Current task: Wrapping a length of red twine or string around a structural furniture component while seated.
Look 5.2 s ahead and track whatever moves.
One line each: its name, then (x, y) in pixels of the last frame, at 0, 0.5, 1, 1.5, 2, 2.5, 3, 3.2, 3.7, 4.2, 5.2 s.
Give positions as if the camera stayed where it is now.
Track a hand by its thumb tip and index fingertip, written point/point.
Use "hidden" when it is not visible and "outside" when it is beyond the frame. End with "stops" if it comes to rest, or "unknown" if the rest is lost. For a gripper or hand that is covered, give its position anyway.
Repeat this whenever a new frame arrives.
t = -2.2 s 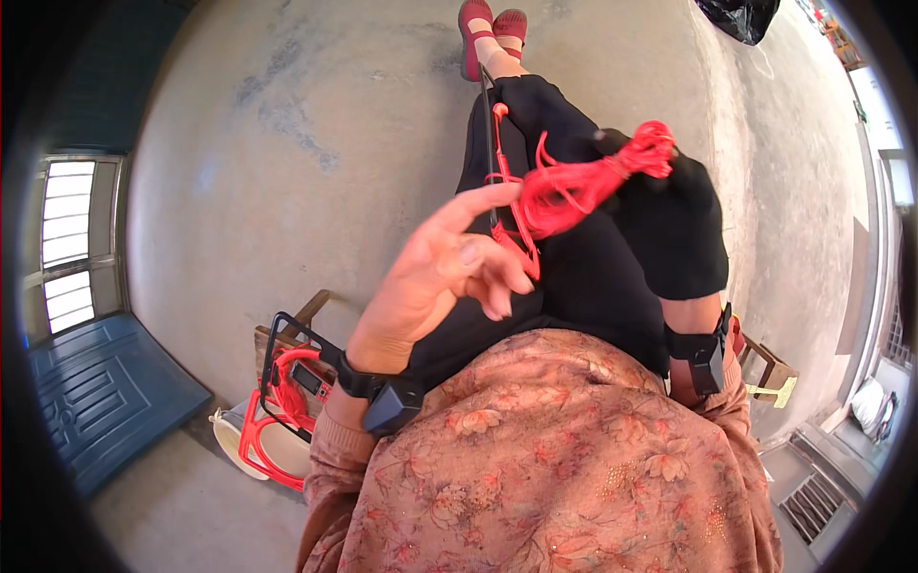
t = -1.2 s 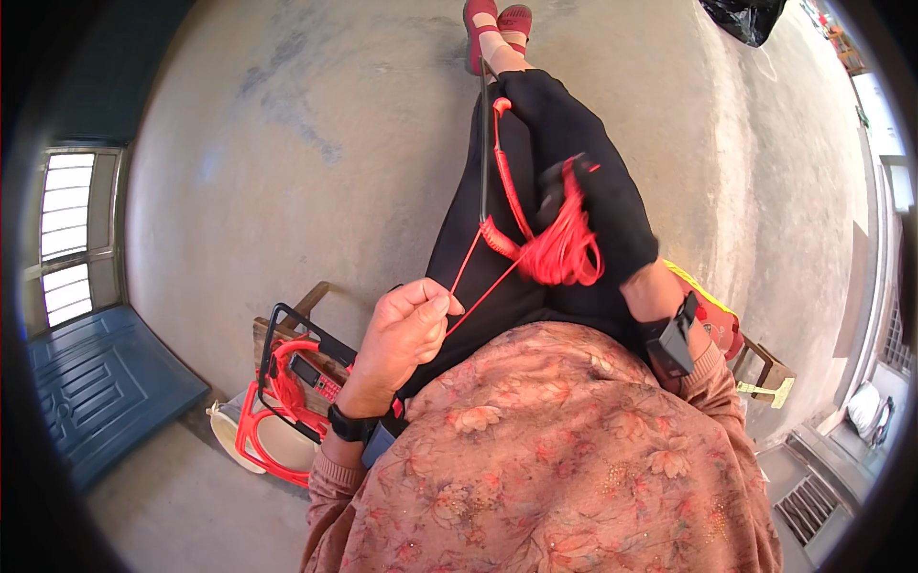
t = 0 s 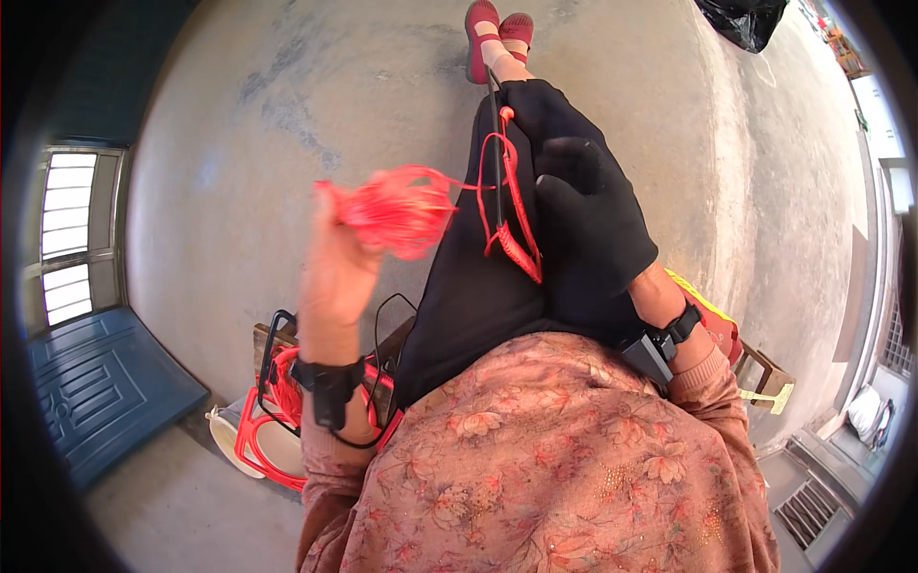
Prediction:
bundle of red twine: (387, 209) (204, 267) (163, 315) (476, 233) (436, 214) (564, 183) (590, 246) (514, 260) (527, 249) (529, 218) (415, 228)
left hand: (326, 196)/(353, 182) (145, 252)/(162, 229) (119, 288)/(133, 269) (519, 246)/(490, 214) (434, 221)/(432, 198) (484, 223)/(483, 186) (351, 234)/(407, 221) (353, 289)/(386, 281) (393, 361)/(411, 379) (513, 232)/(521, 215) (386, 206)/(398, 186)
right hand: (538, 187)/(545, 157) (525, 174)/(506, 184) (474, 181)/(462, 201) (558, 203)/(559, 224) (581, 184)/(573, 170) (562, 173)/(549, 164) (584, 208)/(573, 191) (509, 276)/(511, 241) (522, 262)/(530, 232) (525, 214)/(528, 187) (506, 191)/(520, 132)

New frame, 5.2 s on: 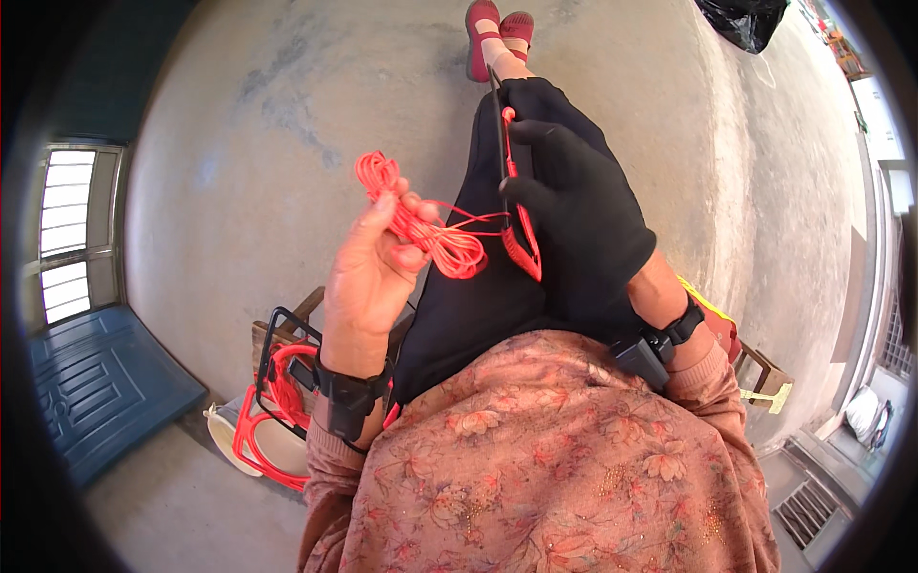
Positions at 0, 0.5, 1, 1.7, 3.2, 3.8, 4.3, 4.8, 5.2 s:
bundle of red twine: (416, 225) (222, 275) (136, 338) (491, 233) (592, 257) (634, 231) (534, 202) (360, 219) (141, 297)
left hand: (387, 202)/(399, 182) (147, 234)/(171, 199) (66, 306)/(75, 313) (520, 249)/(496, 222) (374, 246)/(424, 238) (422, 315)/(435, 335) (502, 225)/(505, 198) (306, 195)/(331, 196) (91, 263)/(108, 284)
right hand: (507, 188)/(522, 130) (459, 230)/(465, 203) (474, 230)/(468, 207) (573, 210)/(572, 228) (594, 234)/(571, 214) (636, 183)/(609, 179) (535, 188)/(534, 173) (559, 170)/(558, 147) (517, 169)/(492, 193)

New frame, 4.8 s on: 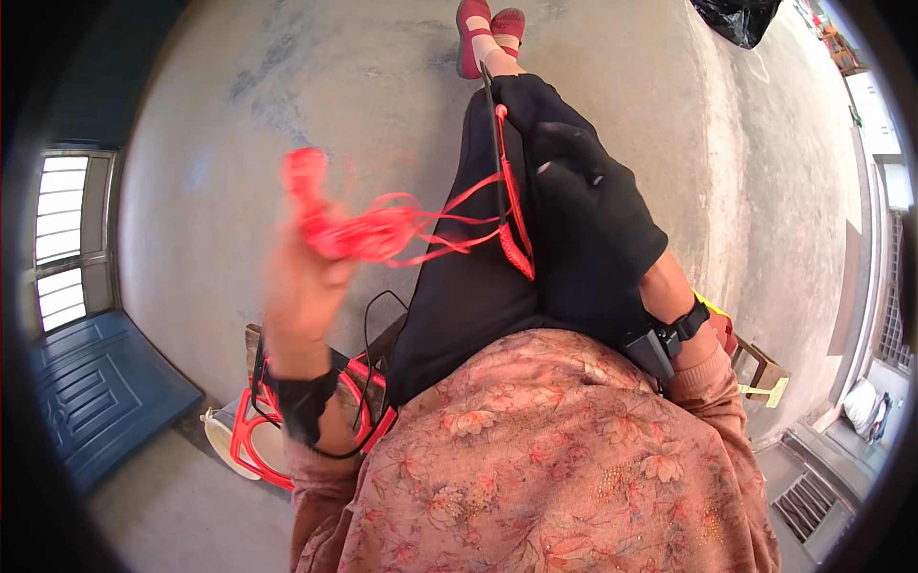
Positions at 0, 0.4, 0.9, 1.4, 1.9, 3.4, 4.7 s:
bundle of red twine: (344, 222) (130, 309) (475, 239) (459, 241) (475, 224) (599, 209) (311, 244)
left hand: (289, 199)/(315, 199) (79, 278)/(97, 298) (513, 249)/(489, 224) (487, 244)/(463, 213) (477, 235)/(486, 213) (332, 259)/(347, 191) (306, 211)/(307, 185)
right hand: (547, 166)/(547, 143) (503, 167)/(478, 192) (647, 213)/(574, 265) (662, 255)/(652, 311) (525, 229)/(527, 213) (590, 190)/(595, 166) (573, 184)/(562, 194)

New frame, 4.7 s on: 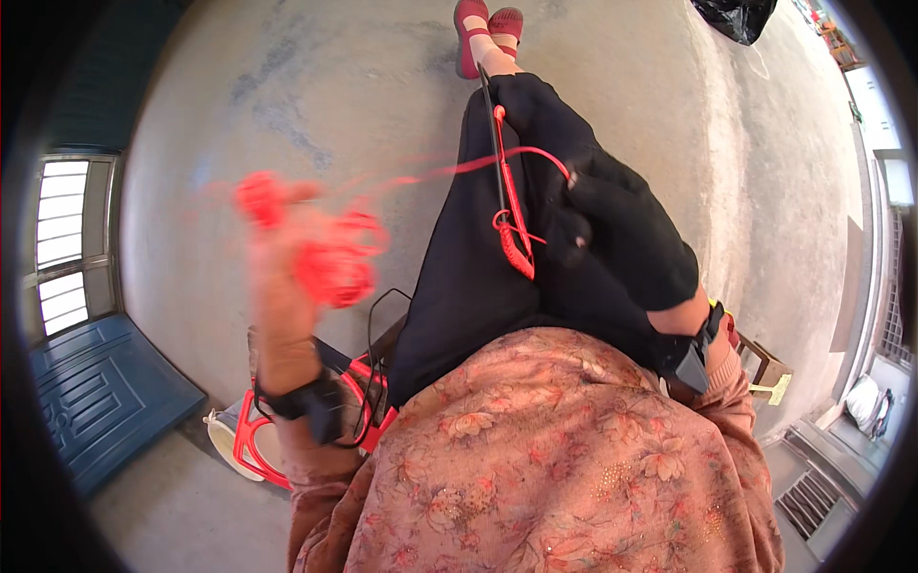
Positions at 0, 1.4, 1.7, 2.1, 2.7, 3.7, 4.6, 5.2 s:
bundle of red twine: (313, 244) (522, 216) (597, 175) (620, 237) (532, 258) (543, 259) (553, 241) (528, 235)
left hand: (307, 211)/(308, 184) (491, 219)/(492, 202) (483, 207)/(474, 171) (322, 229)/(399, 211) (390, 271)/(403, 265) (492, 236)/(504, 242) (433, 321)/(455, 327) (504, 233)/(506, 219)
right hand: (574, 182)/(563, 191) (532, 220)/(542, 207) (630, 158)/(626, 165) (601, 210)/(590, 182) (512, 279)/(512, 238) (513, 277)/(503, 245) (537, 250)/(543, 221) (520, 206)/(522, 197)

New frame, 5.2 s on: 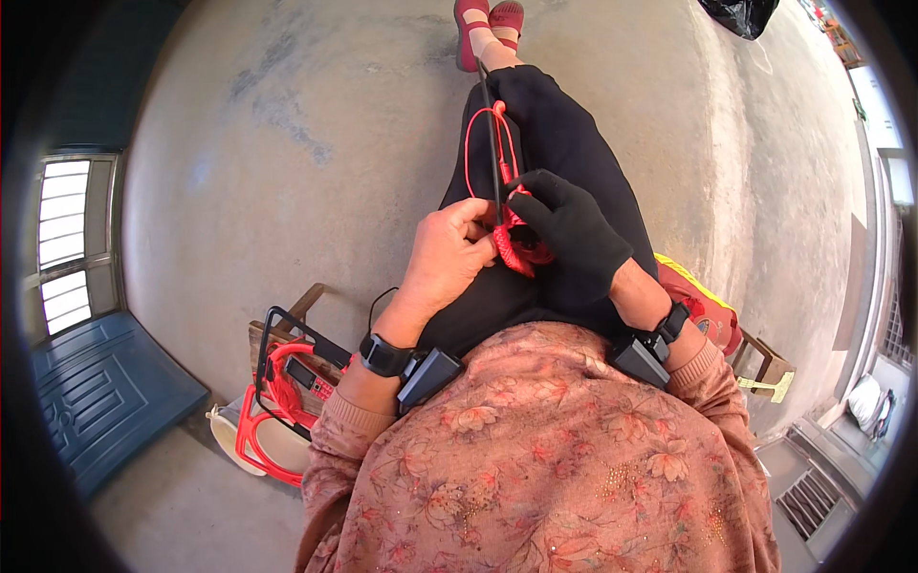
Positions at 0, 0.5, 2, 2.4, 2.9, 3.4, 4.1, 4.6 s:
bundle of red twine: (524, 229) (365, 211) (475, 225) (624, 247) (539, 260) (613, 209) (448, 216) (252, 302)
left hand: (500, 227)/(502, 213) (312, 208)/(336, 178) (462, 237)/(468, 204) (459, 212)/(524, 196) (405, 285)/(433, 278) (393, 255)/(423, 259) (424, 204)/(436, 203) (221, 255)/(241, 231)
right hand: (515, 201)/(518, 191) (545, 174)/(553, 135) (516, 229)/(511, 213) (665, 182)/(634, 154) (510, 242)/(504, 233) (633, 168)/(605, 157) (558, 173)/(552, 160) (502, 197)/(490, 194)

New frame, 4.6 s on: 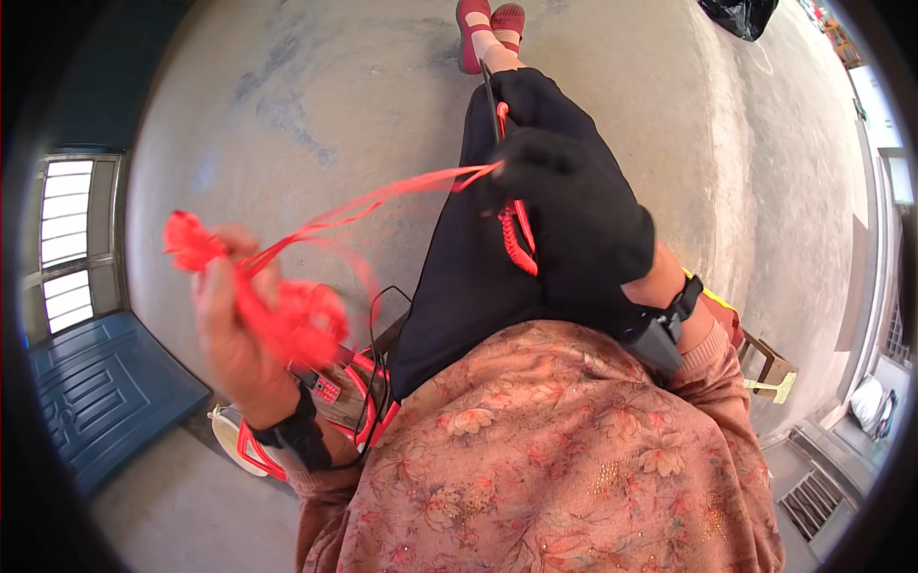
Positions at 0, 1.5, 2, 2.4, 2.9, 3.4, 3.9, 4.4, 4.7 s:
bundle of red twine: (258, 294) (479, 221) (499, 210) (691, 294) (524, 249) (646, 197) (567, 220) (472, 215) (254, 264)
left hand: (229, 247)/(248, 225) (468, 232)/(469, 216) (484, 215)/(481, 192) (487, 208)/(533, 188) (429, 240)/(457, 239) (446, 262)/(455, 282) (479, 212)/(490, 196) (463, 203)/(464, 194) (175, 226)/(203, 231)
right hand: (505, 194)/(493, 191) (543, 199)/(536, 189) (534, 216)/(534, 206) (643, 214)/(636, 186) (504, 266)/(510, 237) (679, 152)/(660, 147) (558, 178)/(557, 167) (546, 184)/(548, 156) (510, 167)/(520, 130)

